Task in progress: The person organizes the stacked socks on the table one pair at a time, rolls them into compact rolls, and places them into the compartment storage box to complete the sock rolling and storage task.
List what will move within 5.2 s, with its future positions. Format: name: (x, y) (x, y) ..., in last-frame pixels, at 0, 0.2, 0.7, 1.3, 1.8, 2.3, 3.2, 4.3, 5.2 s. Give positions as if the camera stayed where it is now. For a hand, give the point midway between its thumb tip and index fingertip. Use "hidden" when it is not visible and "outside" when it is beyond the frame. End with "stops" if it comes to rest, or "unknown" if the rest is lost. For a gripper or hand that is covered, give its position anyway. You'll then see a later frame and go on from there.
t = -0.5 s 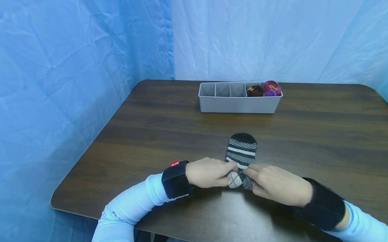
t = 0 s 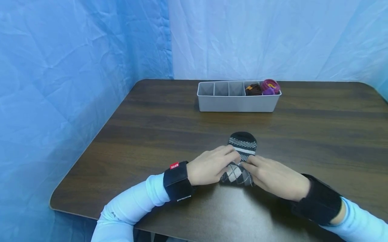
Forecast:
black, gray and white patterned sock pair: (240, 161) (242, 160) (242, 160) (242, 171) (244, 170) (245, 171) (248, 164) (248, 150) (251, 142)
left hand: (232, 168) (234, 172) (232, 173) (233, 178) (238, 178) (237, 181) (237, 163) (243, 148) (243, 143)
right hand: (244, 170) (244, 169) (244, 177) (247, 182) (248, 177) (250, 175) (252, 170) (251, 154) (249, 145)

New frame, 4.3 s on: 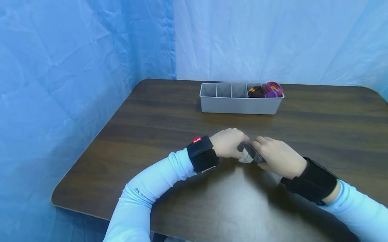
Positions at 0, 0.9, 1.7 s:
black, gray and white patterned sock pair: (249, 153) (252, 144) (254, 142)
right hand: (252, 156) (250, 147) (250, 145)

